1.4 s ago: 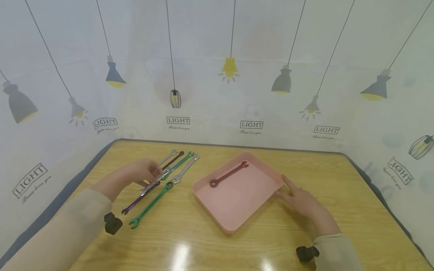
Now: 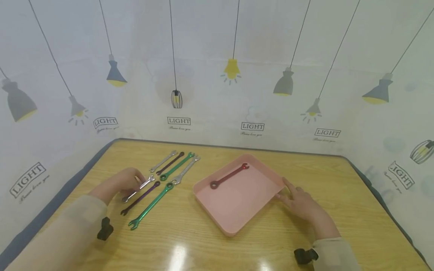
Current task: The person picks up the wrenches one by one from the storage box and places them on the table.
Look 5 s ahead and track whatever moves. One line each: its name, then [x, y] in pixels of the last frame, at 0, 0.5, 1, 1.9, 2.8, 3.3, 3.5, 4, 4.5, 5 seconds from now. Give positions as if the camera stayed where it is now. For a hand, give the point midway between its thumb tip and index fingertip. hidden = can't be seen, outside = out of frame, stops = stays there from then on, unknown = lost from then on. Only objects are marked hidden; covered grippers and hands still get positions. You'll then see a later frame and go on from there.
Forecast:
large red wrench: [230, 175] [230, 175] [230, 175] [230, 175] [231, 173] [237, 185] [237, 187] stops
left hand: [145, 185] [152, 176] [175, 167] [224, 166] [239, 170] [238, 180] [236, 184] [233, 187] stops

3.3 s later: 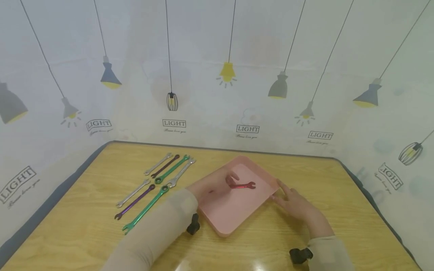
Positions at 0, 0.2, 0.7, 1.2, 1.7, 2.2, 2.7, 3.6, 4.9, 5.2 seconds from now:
large red wrench: [233, 187] [233, 189] [231, 190] [232, 191] [232, 192] [229, 184] [220, 179] [176, 177] [123, 188] [120, 191]
left hand: [233, 182] [232, 186] [229, 189] [230, 189] [232, 191] [231, 183] [222, 178] [181, 174] [132, 186] [128, 188]

